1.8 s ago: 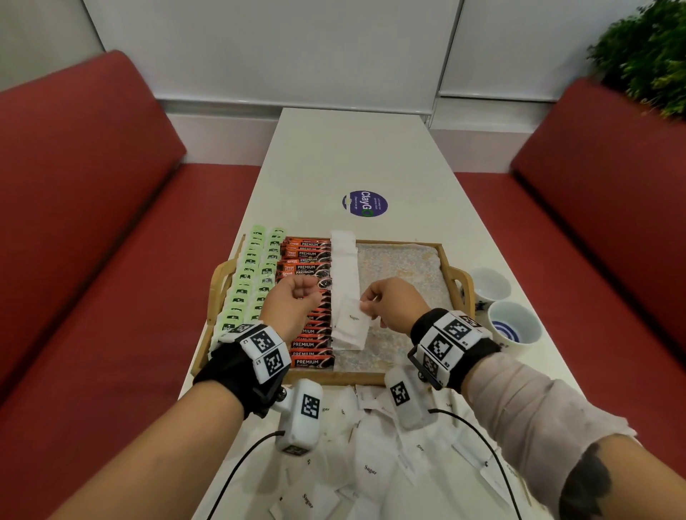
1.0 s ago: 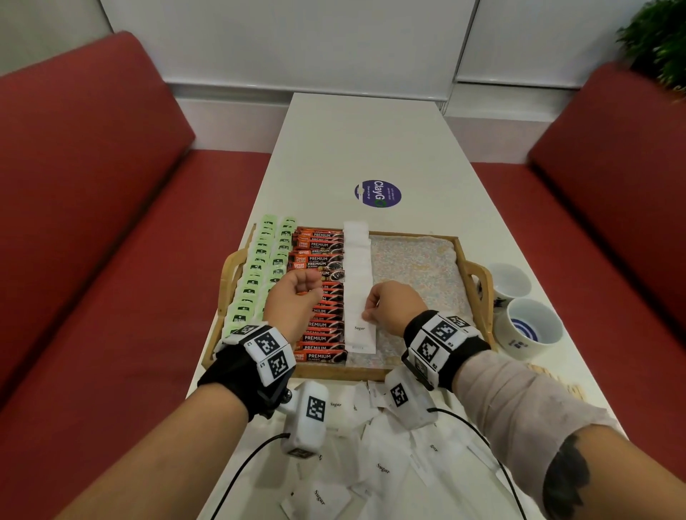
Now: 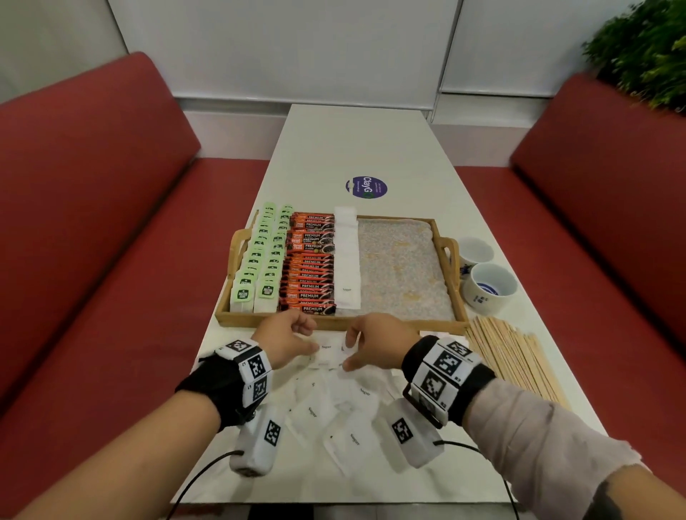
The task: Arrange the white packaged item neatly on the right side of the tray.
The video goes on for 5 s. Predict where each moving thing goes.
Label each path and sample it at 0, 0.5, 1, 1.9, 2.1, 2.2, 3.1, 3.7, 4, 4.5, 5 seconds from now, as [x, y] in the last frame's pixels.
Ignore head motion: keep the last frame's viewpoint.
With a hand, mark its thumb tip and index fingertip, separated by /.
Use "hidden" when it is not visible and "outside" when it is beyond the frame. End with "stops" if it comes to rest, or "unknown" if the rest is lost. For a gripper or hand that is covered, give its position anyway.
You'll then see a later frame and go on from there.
white sugar packet: hidden hidden hidden [330, 319] [339, 295] [347, 278] [346, 293] [347, 295] [347, 295] hidden hidden
white sugar packet: hidden hidden hidden hidden hidden hidden hidden [317, 279] [327, 273] [352, 300] [349, 302]
bunch of white sugar packets: hidden [321, 395] [329, 399] [313, 332] [309, 314] [305, 305] [310, 285] [302, 272] [308, 267] [304, 274] [308, 277]
left hand: [319, 346]/[314, 327] [314, 430]/[314, 367] [328, 428]/[318, 383] [327, 334]/[323, 313] [322, 314]/[317, 295] [316, 304]/[313, 287] [318, 283]/[315, 268] [324, 280]/[313, 261] [319, 262]/[317, 254] [305, 261]/[307, 257] [309, 264]/[312, 259]
right hand: [340, 368]/[348, 346] [350, 445]/[348, 402] [351, 439]/[349, 395] [343, 308]/[345, 318] [351, 285]/[350, 292] [360, 269]/[361, 276] [355, 285]/[358, 281] [337, 254]/[343, 268] [336, 263]/[339, 270] [359, 287]/[363, 292] [353, 291]/[358, 288]

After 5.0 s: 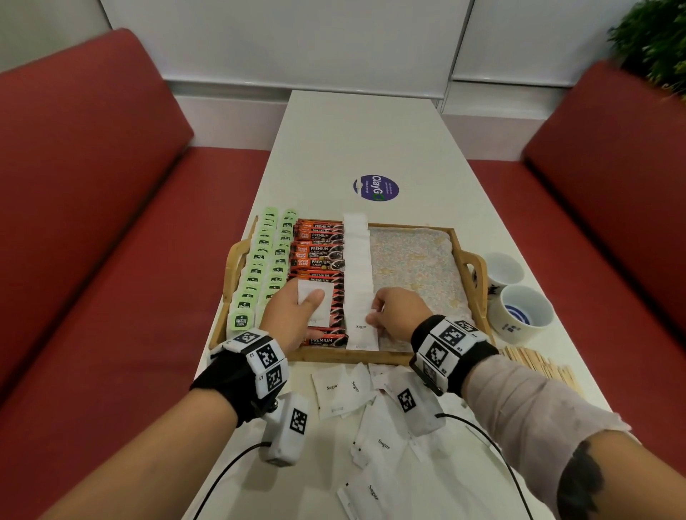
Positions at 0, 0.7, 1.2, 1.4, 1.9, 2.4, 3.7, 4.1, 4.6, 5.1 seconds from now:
bunch of white sugar packets: [315, 301] [339, 335] [355, 404] [358, 426] [369, 428] [383, 425] [348, 352] [350, 268] [345, 224] [339, 227]
white sugar packet: hidden hidden hidden hidden hidden hidden [415, 379] [397, 249] [393, 208] [382, 223]
left hand: [318, 289]/[320, 282] [337, 330]/[339, 315] [356, 400]/[357, 393] [363, 423]/[350, 416] [381, 442]/[356, 414] [394, 441]/[370, 399] [380, 363]/[375, 339] [381, 272]/[380, 260] [363, 224]/[362, 216] [357, 224]/[353, 216]
right hand: [367, 316]/[373, 314] [396, 332]/[404, 332] [393, 433]/[407, 422] [381, 490]/[415, 466] [375, 490]/[416, 470] [374, 486]/[403, 464] [391, 375]/[399, 369] [394, 256]/[401, 251] [405, 208]/[399, 209] [396, 219]/[391, 218]

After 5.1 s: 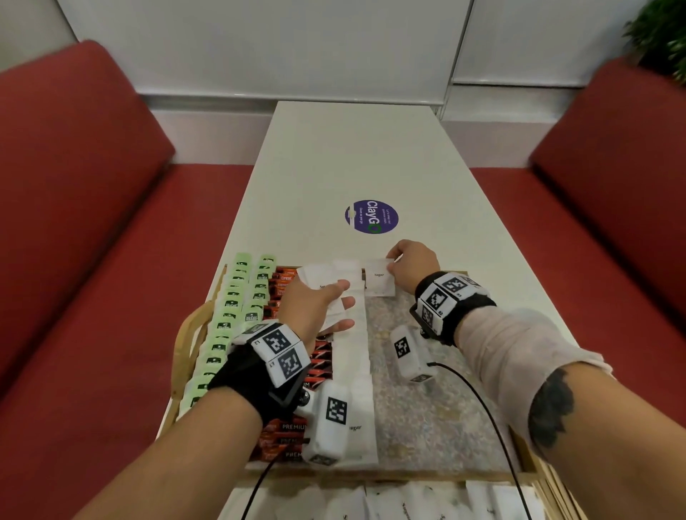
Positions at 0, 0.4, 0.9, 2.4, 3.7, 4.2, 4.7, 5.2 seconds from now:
bunch of white sugar packets: [323, 287] [322, 287] [331, 291] [309, 282] [311, 273] [315, 279] [316, 279] [322, 277]
white sugar packet: hidden hidden [348, 305] [378, 286] [377, 294] [377, 294] hidden hidden
white sugar packet: hidden hidden hidden hidden [343, 280] [390, 273] [379, 291] [378, 292]
left hand: [346, 284]/[340, 273] [346, 286]/[343, 274] [342, 287]/[340, 268] [331, 271]/[332, 271] [343, 282]/[327, 263] [321, 273]/[327, 262] [321, 278]/[326, 262] [338, 282]/[337, 259]
right hand: [395, 263]/[389, 261] [395, 263]/[386, 260] [384, 257]/[386, 253] [387, 289]/[395, 296] [361, 257]/[364, 281] [402, 277]/[409, 284] [387, 292]/[395, 294] [383, 292]/[397, 301]

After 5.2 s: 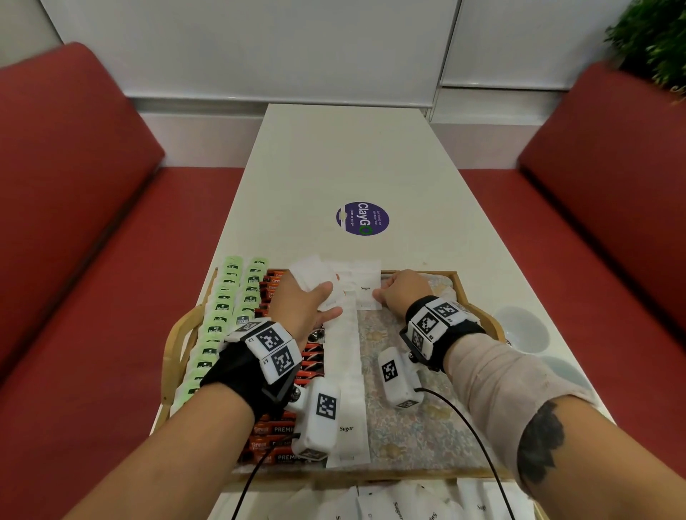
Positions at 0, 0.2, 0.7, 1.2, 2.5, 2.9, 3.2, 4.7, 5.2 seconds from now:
white sugar packet: hidden hidden [345, 283] [367, 268] [371, 301] [372, 308] [372, 308] hidden hidden
white sugar packet: hidden hidden hidden hidden hidden [334, 277] [365, 279] [373, 314] [373, 314]
left hand: [328, 284]/[328, 260] [336, 282]/[327, 262] [335, 275]/[329, 260] [333, 289]/[328, 268] [313, 279]/[322, 266] [331, 273]/[327, 268] [336, 276]/[325, 266] [343, 349]/[340, 330] [329, 463]/[332, 438]
right hand: [374, 292]/[388, 301] [375, 275]/[383, 283] [347, 266]/[364, 282] [375, 272]/[380, 278] [376, 291]/[386, 294] [348, 271]/[351, 280] [376, 275]/[383, 288] [399, 345]/[412, 350] [377, 484]/[379, 467]

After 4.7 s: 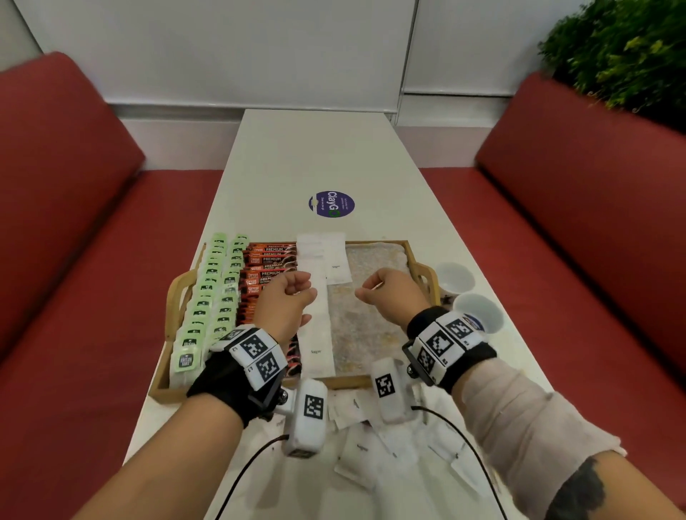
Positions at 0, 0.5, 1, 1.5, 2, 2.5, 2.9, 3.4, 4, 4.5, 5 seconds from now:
bunch of white sugar packets: hidden [323, 419] [322, 417] [318, 413] [301, 393] [287, 383] [274, 390] [262, 403] [254, 408] [251, 376] [234, 325]
red coffee stick sachet: hidden hidden hidden hidden [343, 445] [343, 445] [343, 445] [333, 424] [339, 400] [292, 317] [277, 284]
left hand: [311, 288]/[308, 274] [302, 370]/[304, 353] [322, 446]/[308, 393] [300, 424]/[306, 390] [269, 399]/[293, 376] [277, 357]/[293, 340] [279, 361]/[272, 348] [266, 387]/[257, 363] [262, 391]/[257, 364] [266, 364]/[266, 334] [243, 319]/[243, 292]
right hand: [355, 286]/[365, 289] [337, 379]/[340, 369] [334, 425]/[335, 390] [328, 419]/[325, 392] [349, 380]/[335, 381] [310, 377]/[307, 373] [294, 398]/[290, 391] [332, 425]/[349, 408] [314, 389]/[323, 378] [323, 293]/[312, 297] [299, 284]/[301, 287]

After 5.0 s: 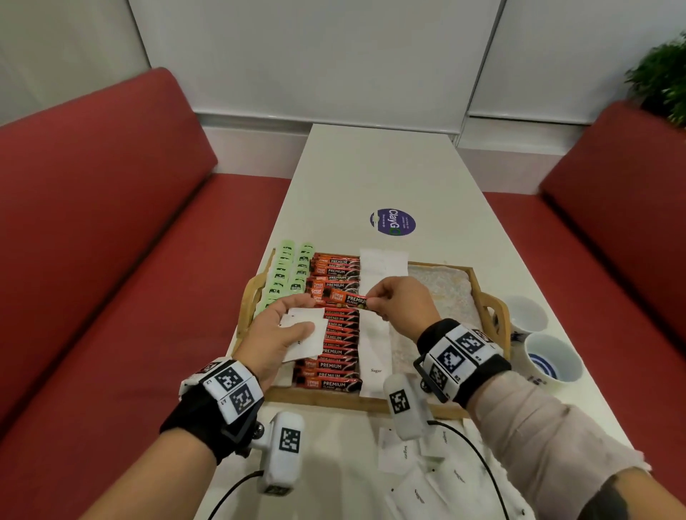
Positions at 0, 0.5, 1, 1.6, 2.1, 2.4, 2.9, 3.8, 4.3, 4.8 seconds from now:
bunch of white sugar packets: [304, 332] [293, 327] [295, 316] [340, 306] [345, 295] [348, 294] [347, 295] [349, 288] [358, 285] [346, 286]
red coffee stick sachet: [346, 298] [330, 309] [333, 312] hidden hidden hidden hidden hidden hidden hidden
white sugar packet: hidden hidden hidden [356, 299] [405, 269] [413, 290] [399, 298] [402, 298] [404, 299] hidden
white sugar packet: hidden hidden hidden hidden hidden hidden hidden [366, 289] [379, 272] [405, 301]
left hand: [312, 328]/[314, 301] [300, 321]/[300, 299] [304, 307]/[292, 284] [334, 285]/[339, 279] [342, 283]/[340, 267] [346, 282]/[345, 267] [345, 284]/[345, 270] [356, 273]/[349, 265] [355, 276]/[358, 262] [344, 280]/[344, 263]
right hand: [366, 300]/[368, 303] [342, 306]/[342, 306] [335, 289]/[340, 291] [355, 307]/[368, 295] [419, 257]/[418, 261] [417, 272]/[418, 273] [403, 283]/[407, 282] [364, 281]/[382, 286] [390, 265]/[393, 266] [411, 286]/[413, 288]

